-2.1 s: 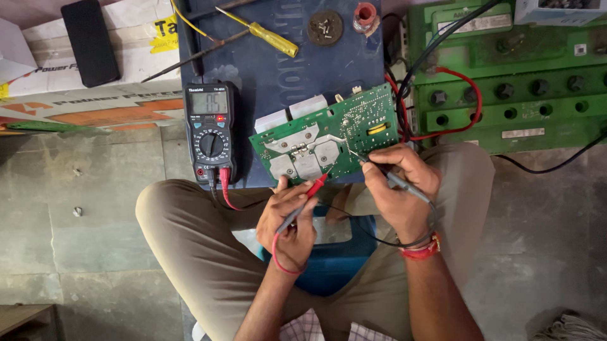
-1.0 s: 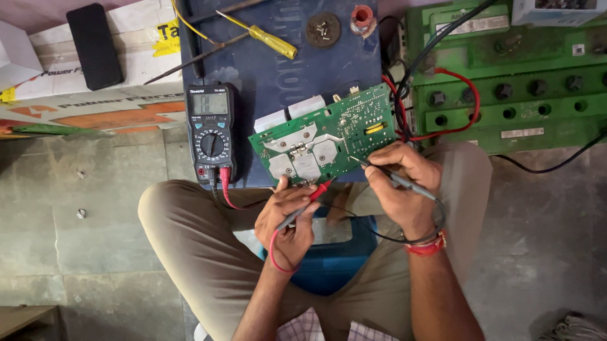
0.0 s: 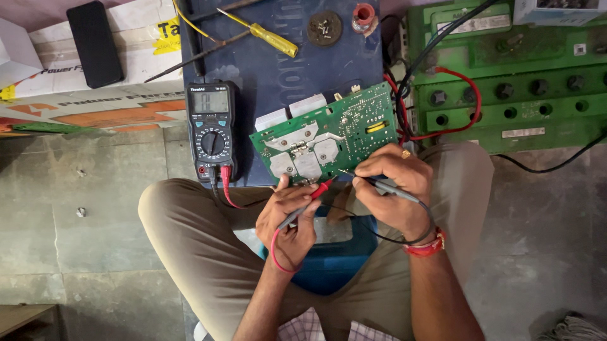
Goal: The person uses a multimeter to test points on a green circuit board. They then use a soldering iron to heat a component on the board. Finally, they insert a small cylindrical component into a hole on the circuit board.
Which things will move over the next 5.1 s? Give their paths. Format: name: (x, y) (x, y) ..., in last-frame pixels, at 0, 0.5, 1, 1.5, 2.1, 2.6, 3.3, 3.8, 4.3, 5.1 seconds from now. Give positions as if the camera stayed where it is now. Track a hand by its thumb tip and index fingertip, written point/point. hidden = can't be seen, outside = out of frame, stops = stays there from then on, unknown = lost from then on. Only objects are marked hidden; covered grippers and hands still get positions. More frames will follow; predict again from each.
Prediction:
black multimeter probe: (386, 187) (385, 187) (385, 187) (391, 185) (401, 180) stops
right hand: (357, 176)/(362, 171) (358, 175)/(363, 171) (357, 176)/(362, 172) (361, 174)/(367, 170) (372, 164)/(379, 161) (371, 164)/(377, 158) (369, 164)/(376, 160) (370, 164)/(378, 159) (370, 164)/(376, 159) (367, 164)/(372, 159)

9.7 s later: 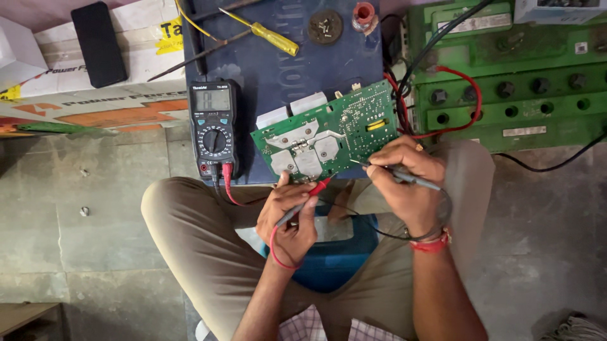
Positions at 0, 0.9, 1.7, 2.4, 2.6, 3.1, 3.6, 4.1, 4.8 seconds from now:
black multimeter probe: (403, 175) (388, 183) (385, 183) (384, 182) (384, 182) (382, 182) (380, 183) (382, 182) (402, 178)
right hand: (371, 164)/(374, 159) (357, 172)/(363, 168) (355, 173)/(360, 169) (354, 173)/(360, 169) (355, 173)/(359, 169) (353, 172)/(357, 168) (352, 173)/(357, 169) (353, 172)/(357, 168) (370, 161)/(378, 159)

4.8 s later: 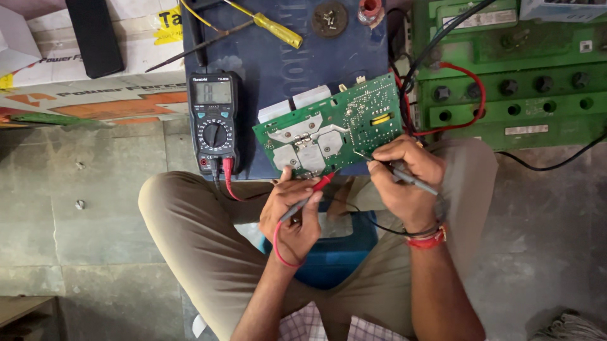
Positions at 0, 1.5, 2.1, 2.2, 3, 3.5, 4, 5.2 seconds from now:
red multimeter probe: (308, 195) (309, 196) (309, 196) (309, 196) (309, 196) (309, 196) (309, 196) (306, 176)
left hand: (316, 188)/(308, 192) (316, 189)/(308, 192) (316, 188)/(308, 192) (315, 188)/(307, 192) (315, 188)/(308, 191) (316, 189)/(308, 191) (316, 189)/(308, 192) (314, 170)/(306, 170)

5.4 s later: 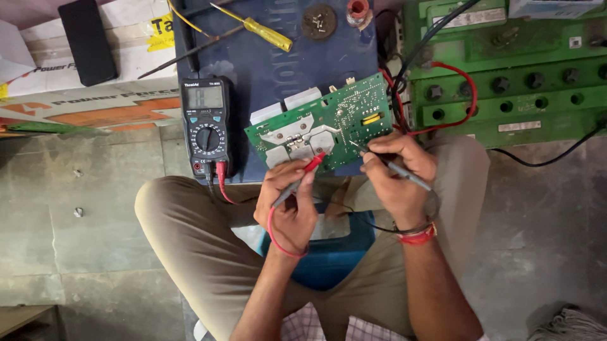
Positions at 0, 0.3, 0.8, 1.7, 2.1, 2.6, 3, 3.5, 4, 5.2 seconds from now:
red multimeter probe: (300, 178) (300, 178) (299, 178) (299, 179) (299, 179) (297, 179) (299, 178) (293, 166) (233, 130) (248, 128)
black multimeter probe: (396, 168) (392, 168) (391, 168) (374, 170) (374, 169) (376, 161) (375, 163) (372, 157) (243, 120) (231, 131)
left hand: (308, 171)/(299, 171) (309, 170)/(299, 171) (308, 170)/(298, 172) (307, 170)/(297, 172) (309, 171)/(298, 172) (307, 170)/(297, 173) (307, 171)/(298, 172) (295, 169)/(293, 162) (236, 154)/(226, 119) (236, 141)/(224, 102)
right hand: (367, 153)/(376, 148) (364, 154)/(372, 149) (363, 153)/(369, 149) (348, 156)/(354, 148) (347, 156)/(353, 148) (349, 147)/(355, 137) (349, 150)/(357, 139) (355, 137)/(357, 125) (268, 113)/(237, 95) (298, 96)/(286, 70)

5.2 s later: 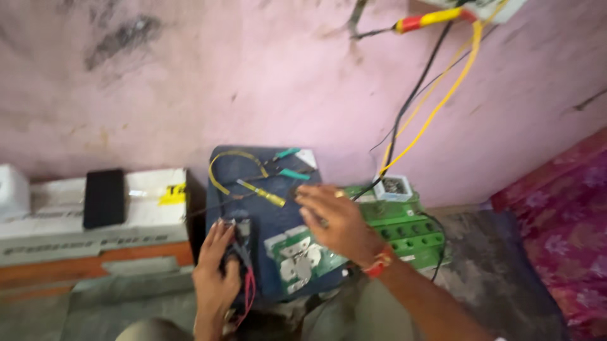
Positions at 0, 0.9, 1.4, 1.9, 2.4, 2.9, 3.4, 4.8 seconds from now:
red multimeter probe: (237, 248) (233, 254) (238, 244) (231, 232) (240, 239) stops
red and yellow soldering iron: (429, 19) (429, 19) (429, 19) (429, 19) (429, 19) (430, 13) (486, 194) (405, 307)
left hand: (228, 258)/(229, 227) (245, 258)/(230, 231) (244, 258)/(233, 232) (243, 247)/(227, 220) (231, 245)/(216, 226) (224, 240)/(212, 227) (199, 249)/(195, 241) (310, 331)/(309, 327)
right hand: (306, 207)/(303, 195) (520, 16)/outside (450, 33)/(463, 6) (377, 148)/(370, 147) (353, 158)/(349, 152) outside/(431, 9) (499, 144)/(481, 149) (408, 311)/(406, 297)

